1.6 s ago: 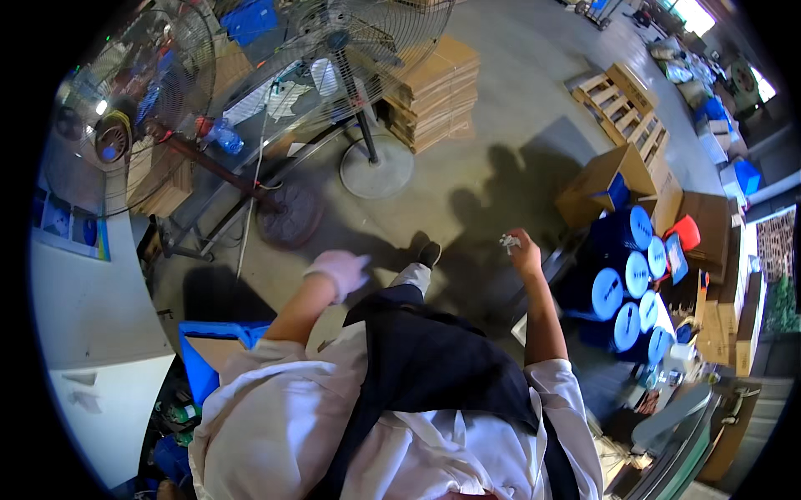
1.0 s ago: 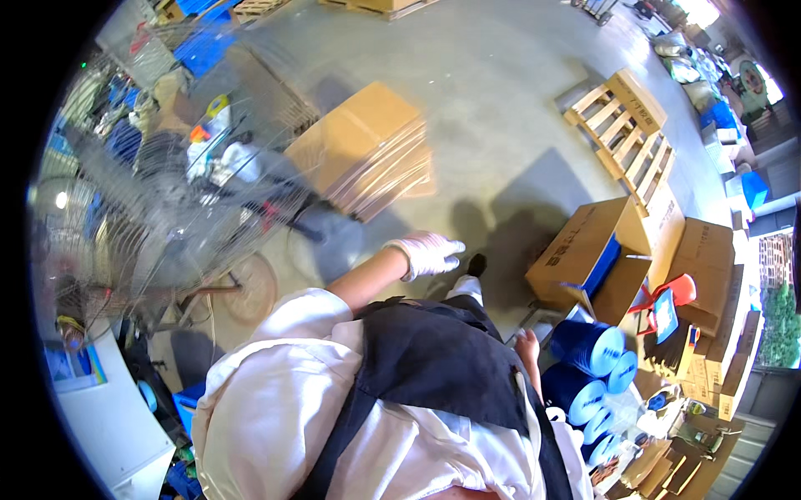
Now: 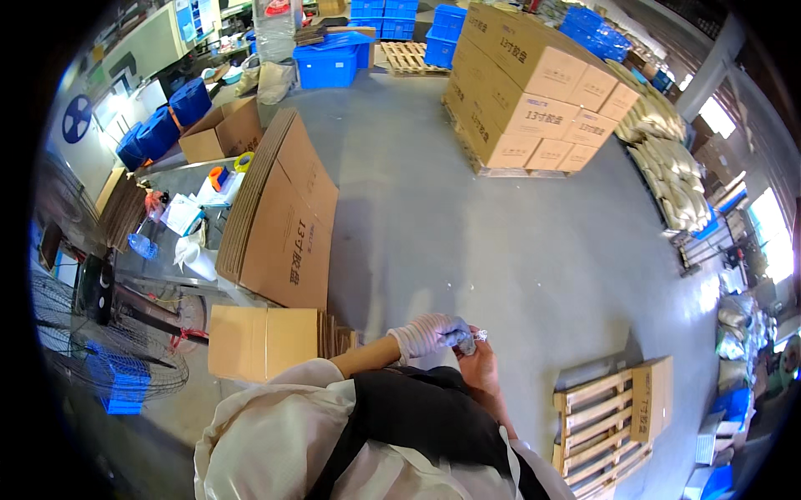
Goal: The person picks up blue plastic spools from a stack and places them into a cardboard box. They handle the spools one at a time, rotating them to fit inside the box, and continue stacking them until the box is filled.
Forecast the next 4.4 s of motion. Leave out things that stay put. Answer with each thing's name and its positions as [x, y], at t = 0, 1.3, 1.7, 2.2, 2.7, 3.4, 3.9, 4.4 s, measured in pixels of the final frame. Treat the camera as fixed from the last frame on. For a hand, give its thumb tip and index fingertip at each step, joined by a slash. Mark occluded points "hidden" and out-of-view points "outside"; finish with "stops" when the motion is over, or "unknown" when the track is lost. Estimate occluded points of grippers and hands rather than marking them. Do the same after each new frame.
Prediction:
crumpled silvery-white scrap: [478, 335] [368, 84] hidden hidden hidden [241, 47] [249, 20] hidden
left hand: [458, 338]/[463, 334] [360, 80]/[361, 81] [345, 48]/[340, 48] [301, 36]/[293, 40] [271, 33]/[273, 36] [241, 59]/[234, 61] [218, 63]/[221, 68] [220, 61]/[221, 65]
right hand: [477, 338]/[471, 327] [376, 84]/[370, 78] [341, 51]/[331, 58] [303, 27]/[295, 32] [273, 29]/[268, 29] [242, 47]/[236, 48] [247, 23]/[248, 19] [249, 64]/[248, 64]

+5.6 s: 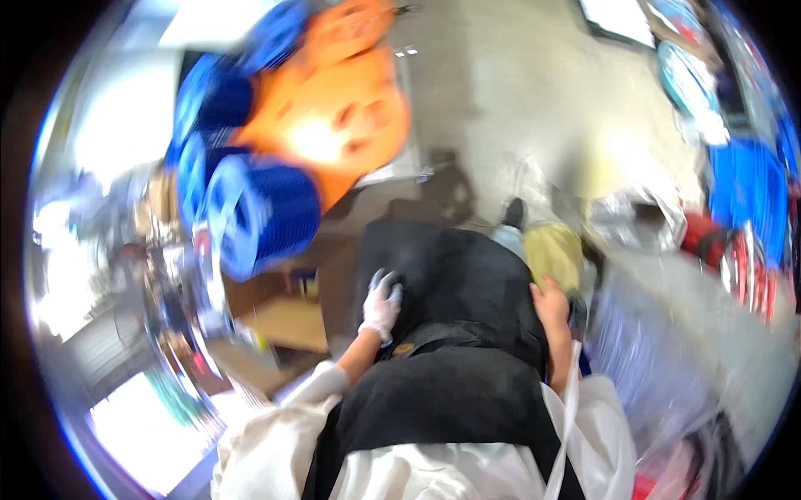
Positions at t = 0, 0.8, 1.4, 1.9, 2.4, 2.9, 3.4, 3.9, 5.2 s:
stack of blue plastic spools: [254, 215] [254, 215] [264, 190] [277, 174] [195, 273] [218, 352] [214, 343] [219, 337] [228, 347]
left hand: [399, 287]/[394, 275] [442, 408]/[444, 406] [364, 379]/[365, 375] [345, 370]/[349, 366] [332, 357]/[336, 353] [286, 366]/[286, 361] [265, 361]/[263, 356] [254, 341]/[254, 334] [248, 400]/[243, 378]
right hand: [533, 285]/[544, 274] [312, 260]/[293, 238] [320, 199]/[318, 188] [329, 198]/[332, 189] [228, 304]/[235, 292] [194, 343]/[209, 342] [192, 337]/[206, 336] [194, 321]/[206, 324] [204, 337]/[214, 337]

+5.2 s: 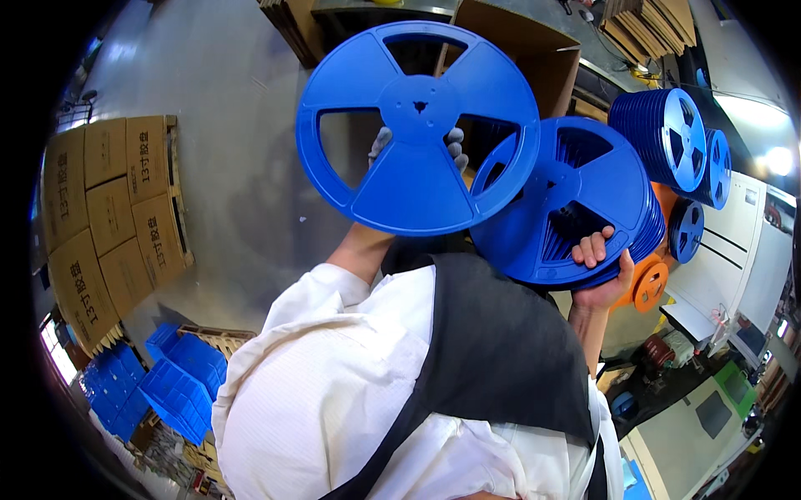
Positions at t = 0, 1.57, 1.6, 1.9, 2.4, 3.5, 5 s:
stack of blue plastic spools: [566, 200] [566, 191] [566, 190] [552, 198] [564, 202] [535, 239] [428, 325]
small bunch of blue plastic spools: [418, 122] [437, 125] [428, 122] [405, 134] [402, 135] [433, 163] hidden
left hand: [384, 128]/[452, 127] [444, 155]/[468, 141] [428, 151]/[459, 139] [373, 152]/[434, 135] [376, 145]/[434, 133] [442, 163]/[459, 167] unknown
right hand: [628, 251]/[608, 230] [566, 221]/[557, 202] [569, 222]/[562, 204] [592, 237]/[582, 227] [638, 271]/[617, 255] [574, 283]/[561, 267] [411, 334]/[411, 329]

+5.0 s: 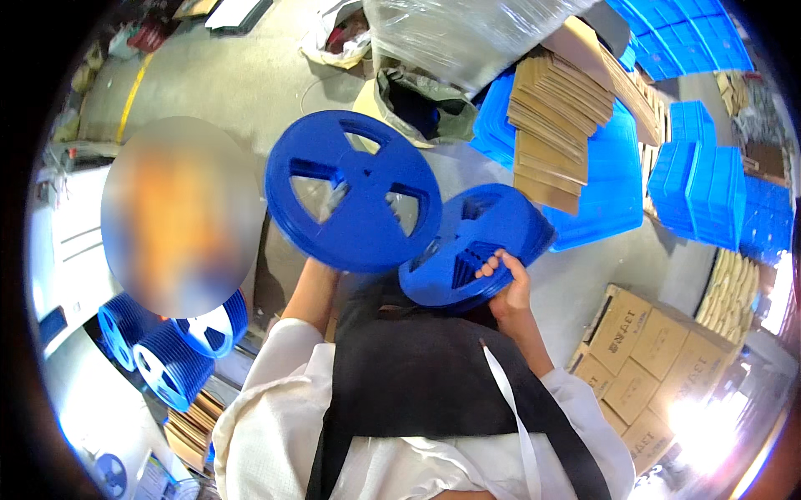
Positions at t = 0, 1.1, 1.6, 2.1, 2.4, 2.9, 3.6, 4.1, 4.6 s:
stack of blue plastic spools: [476, 245] [447, 280] [305, 353] [286, 409] [264, 446] [278, 418] [275, 437] [285, 457] [280, 456]
small bunch of blue plastic spools: hidden [310, 409] [357, 467] [397, 457] [301, 386] [394, 466] [399, 438] [421, 443] [409, 435]
right hand: [504, 253]/[498, 253] [540, 248]/[521, 255] [452, 283]/[421, 284] [227, 361]/[248, 367] [296, 446]/[299, 432] [250, 407]/[274, 405] [196, 454]/[226, 446] [204, 481]/[242, 481] [198, 483]/[234, 481]

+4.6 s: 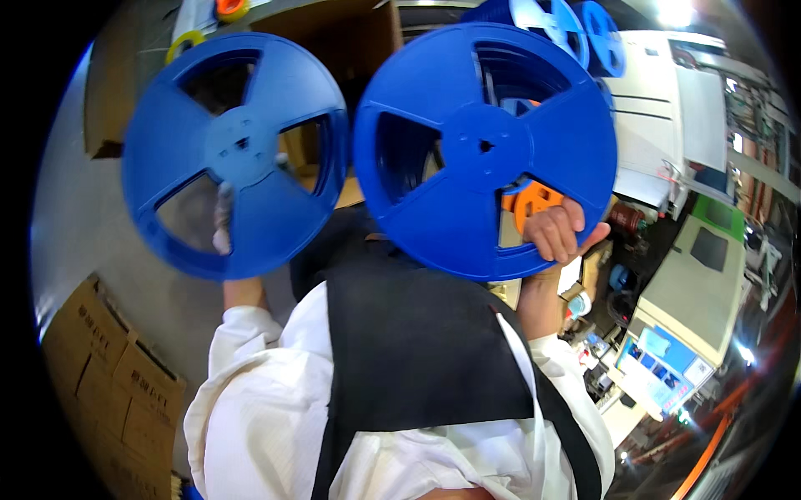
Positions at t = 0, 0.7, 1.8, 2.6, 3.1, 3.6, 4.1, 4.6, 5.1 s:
stack of blue plastic spools: [486, 149] [475, 185] [461, 141] [453, 162] [460, 167] [480, 160] [468, 133] [467, 136] [466, 128]
small bunch of blue plastic spools: [238, 151] [331, 125] [310, 107] hidden hidden hidden hidden hidden hidden
blue plastic spool: hidden hidden hidden [283, 132] [285, 132] [343, 114] hidden hidden hidden
left hand: [255, 172]/[264, 162] [312, 168]/[320, 144] [336, 133]/[327, 114] [251, 159]/[314, 135] [262, 137]/[308, 123] [305, 164]/[316, 143] [476, 133]/[477, 85] [312, 112]/[301, 92] [370, 121]/[381, 98]
right hand: [611, 230]/[581, 228] [566, 232]/[532, 233] [582, 195]/[554, 192] [530, 171]/[499, 170] [545, 182]/[515, 179] [566, 210]/[532, 202] [586, 214]/[554, 218] [587, 193]/[559, 191] [474, 151]/[447, 145]

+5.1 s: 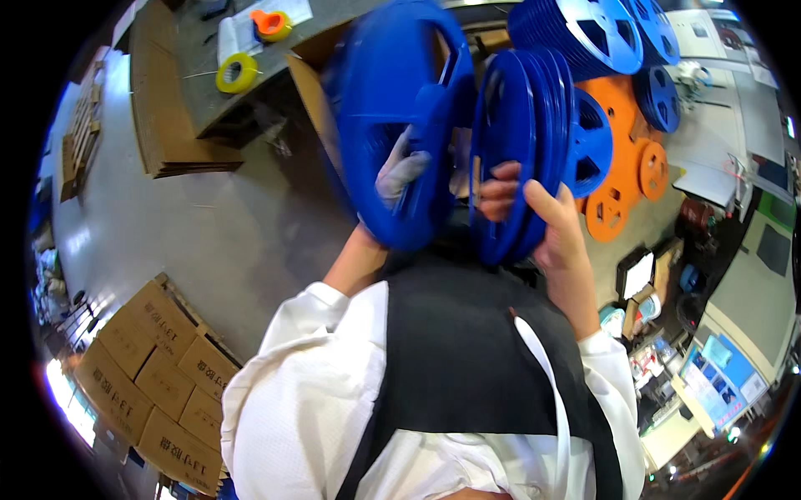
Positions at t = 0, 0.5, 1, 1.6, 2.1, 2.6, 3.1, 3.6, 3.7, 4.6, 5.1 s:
stack of blue plastic spools: [522, 155] [532, 177] [547, 187] [539, 160] [516, 177] [530, 158] [526, 170] [531, 179] [535, 177] [553, 167] [547, 171]
blue plastic spool: [403, 121] [353, 131] [376, 149] hidden hidden hidden hidden hidden hidden hidden hidden
left hand: [426, 151]/[437, 121] [325, 148]/[385, 124] [375, 149]/[389, 143] [380, 120]/[358, 100] [390, 135]/[377, 121] [500, 182]/[476, 124] [321, 158]/[394, 134] [337, 145]/[389, 124] [345, 152]/[389, 132] [546, 322]/[565, 306] [457, 259]/[451, 254]
right hand: [530, 181]/[505, 171] [575, 185]/[548, 182] [580, 204]/[561, 199] [637, 227]/[616, 208] [622, 231]/[596, 215] [619, 190]/[582, 168] [563, 183]/[535, 183] [575, 195]/[555, 194] [581, 200]/[560, 195] [622, 191]/[594, 180] [618, 192]/[587, 187]

